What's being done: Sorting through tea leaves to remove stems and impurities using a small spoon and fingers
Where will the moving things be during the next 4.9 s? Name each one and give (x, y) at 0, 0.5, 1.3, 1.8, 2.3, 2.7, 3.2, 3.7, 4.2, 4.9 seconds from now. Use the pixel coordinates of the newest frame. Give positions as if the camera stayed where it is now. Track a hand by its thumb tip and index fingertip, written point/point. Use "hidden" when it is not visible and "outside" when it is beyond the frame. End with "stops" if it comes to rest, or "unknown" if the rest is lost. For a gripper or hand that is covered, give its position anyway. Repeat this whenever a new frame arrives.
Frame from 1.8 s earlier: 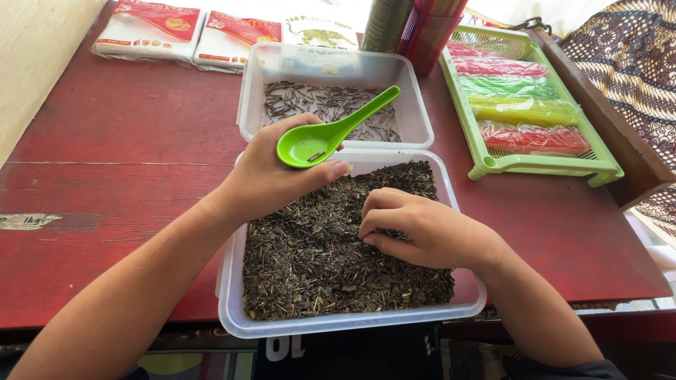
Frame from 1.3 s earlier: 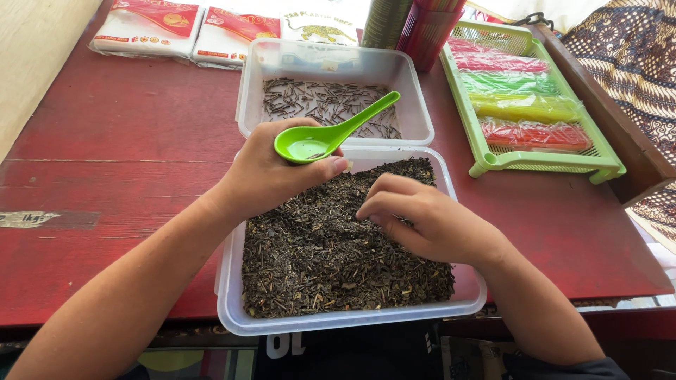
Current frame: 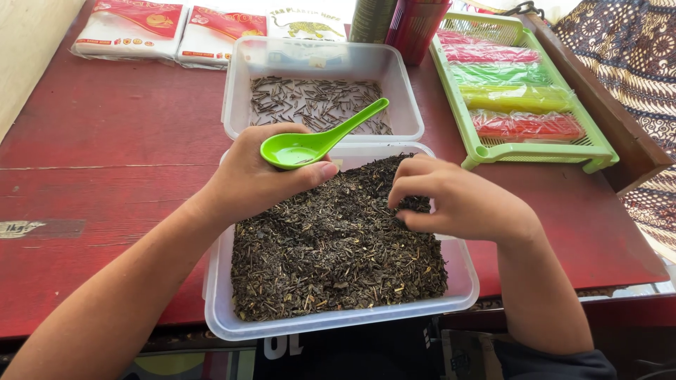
green plastic soup spoon: (316, 144) (321, 148) (331, 162) (332, 165) (328, 164) (331, 165) (332, 167) (334, 168) stops
left hand: (335, 173)/(330, 165) (338, 180)/(332, 171) (337, 195)/(329, 179) (349, 197)/(343, 181) (340, 199)/(339, 174) (343, 198)/(326, 172) (343, 201)/(331, 181) (346, 202)/(317, 186) (344, 205)/(324, 189) (346, 207)/(328, 190)
right hand: (401, 216)/(396, 204) (394, 215)/(396, 211) (388, 207)/(392, 207) (390, 206)/(396, 207) (401, 210)/(381, 206) (393, 206)/(379, 203) (392, 188)/(376, 184) (381, 212)/(372, 203) (386, 198)/(388, 197) (409, 173)/(402, 171)

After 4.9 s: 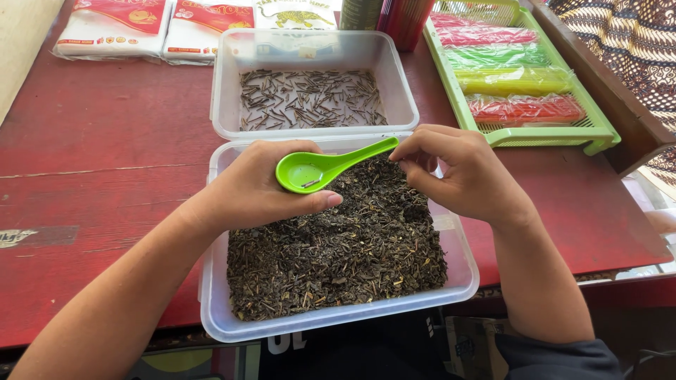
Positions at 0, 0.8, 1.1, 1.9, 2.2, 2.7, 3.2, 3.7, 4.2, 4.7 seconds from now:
green plastic soup spoon: (328, 166) (325, 160) (325, 161) (327, 163) (327, 164) (330, 167) (331, 174) (331, 177) (339, 184) (334, 186)
left hand: (339, 201)/(321, 184) (336, 197)/(315, 179) (336, 197)/(313, 180) (336, 198)/(308, 184) (330, 196)/(320, 178) (331, 201)/(323, 184) (328, 199)/(321, 190) (332, 208)/(334, 168) (332, 220)/(334, 182) (323, 213)/(328, 180)
right hand: (403, 163)/(396, 162) (387, 220)/(347, 222) (390, 176)/(375, 173) (383, 185)/(387, 181) (388, 155)/(393, 157) (384, 146)/(383, 142) (363, 189)/(371, 186) (373, 179)/(378, 186) (397, 168)/(375, 159) (365, 188)/(356, 184)

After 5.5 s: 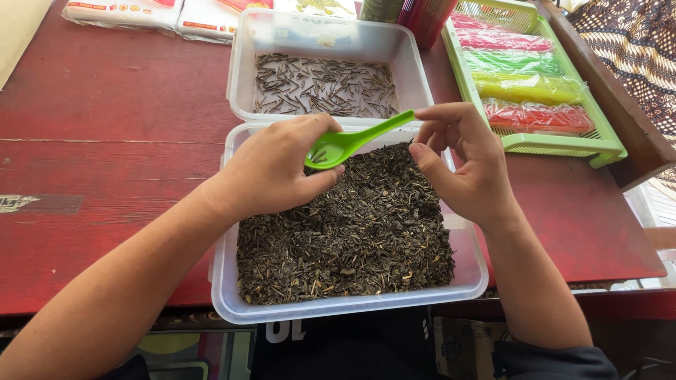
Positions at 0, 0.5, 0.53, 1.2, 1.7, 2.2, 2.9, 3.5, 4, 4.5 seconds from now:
green plastic soup spoon: (349, 142) (338, 122) (338, 118) (338, 116) (336, 172) (335, 168) (322, 92) (329, 103) (328, 102) (339, 152)
left hand: (334, 167)/(337, 138) (333, 154)/(334, 115) (334, 151)/(332, 113) (330, 149)/(329, 113) (336, 192)/(356, 160) (339, 187)/(350, 159) (326, 126)/(315, 96) (328, 135)/(318, 107) (328, 135)/(319, 107) (331, 178)/(329, 145)
right hand: (409, 145)/(416, 114) (373, 177)/(373, 170) (370, 176)/(372, 168) (356, 172)/(359, 163) (352, 153)/(344, 162) (353, 149)/(349, 157) (351, 160)/(356, 161) (369, 179)/(370, 177) (368, 182)/(373, 178) (357, 164)/(362, 168)

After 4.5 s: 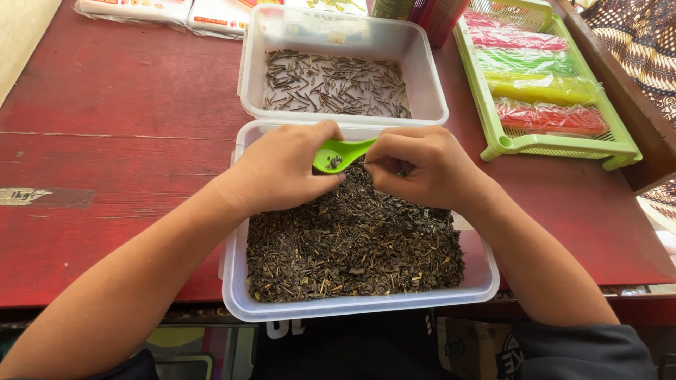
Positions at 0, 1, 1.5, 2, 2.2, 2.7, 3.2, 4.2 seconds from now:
green plastic soup spoon: (349, 151) (354, 167) (357, 150) (354, 175) (354, 175) (373, 159) (395, 125) (403, 102)
left hand: (340, 177)/(338, 144) (339, 193)/(347, 159) (343, 179)/(342, 144) (342, 199)/(351, 159) (343, 201)/(353, 158) (363, 193)/(365, 147) (349, 167)/(340, 123) (345, 174)/(333, 163)
right hand: (367, 164)/(373, 168) (363, 164)/(376, 169) (363, 176)/(372, 179) (365, 170)/(371, 174) (365, 171)/(368, 176) (402, 158)/(396, 135) (424, 131)/(421, 126) (429, 109)/(427, 104)

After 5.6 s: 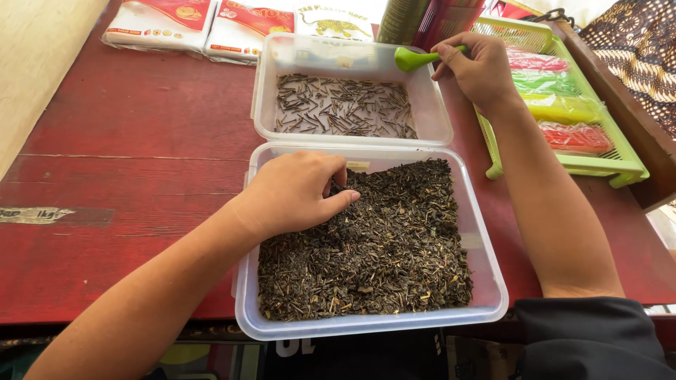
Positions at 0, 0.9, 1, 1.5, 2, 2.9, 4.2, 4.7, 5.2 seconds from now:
green plastic soup spoon: (421, 58) (425, 54) (425, 55) (421, 72) (424, 69) (406, 74) (382, 88) (397, 193) (396, 287)
left hand: (355, 195)/(335, 190) (354, 197)/(333, 190) (355, 197)/(334, 190) (355, 198)/(335, 191) (354, 199)/(334, 191) (355, 200)/(335, 193) (355, 183)/(333, 190) (346, 134)/(341, 160) (352, 143)/(334, 165)
right hand: (437, 47)/(432, 54) (446, 42)/(438, 47) (446, 43)/(437, 49) (427, 64)/(427, 65) (430, 59)/(430, 62) (412, 68)/(410, 67) (398, 80)/(397, 79) (405, 186)/(412, 189) (393, 269)/(403, 276)

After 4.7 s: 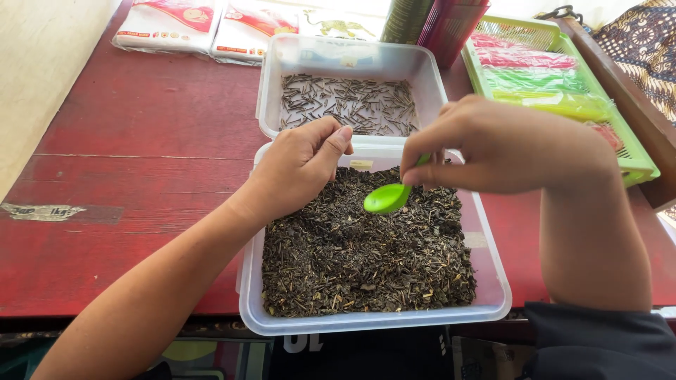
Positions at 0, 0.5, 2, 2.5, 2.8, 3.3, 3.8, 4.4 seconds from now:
green plastic soup spoon: (399, 190) (396, 282) (369, 252) (375, 209) (376, 203) (406, 169) (408, 162) (405, 162)
left hand: (348, 132)/(344, 158) (354, 141)/(337, 163) (357, 155)/(350, 160) (357, 157)/(350, 162) (363, 159)/(357, 163) (378, 184)/(397, 173) (375, 232)/(409, 172) (377, 238)/(407, 165)
right hand: (407, 183)/(414, 186) (393, 264)/(403, 272) (378, 261)/(383, 261) (387, 212)/(384, 217) (389, 205)/(377, 210) (427, 176)/(417, 175) (426, 165)/(416, 166) (423, 165)/(410, 163)

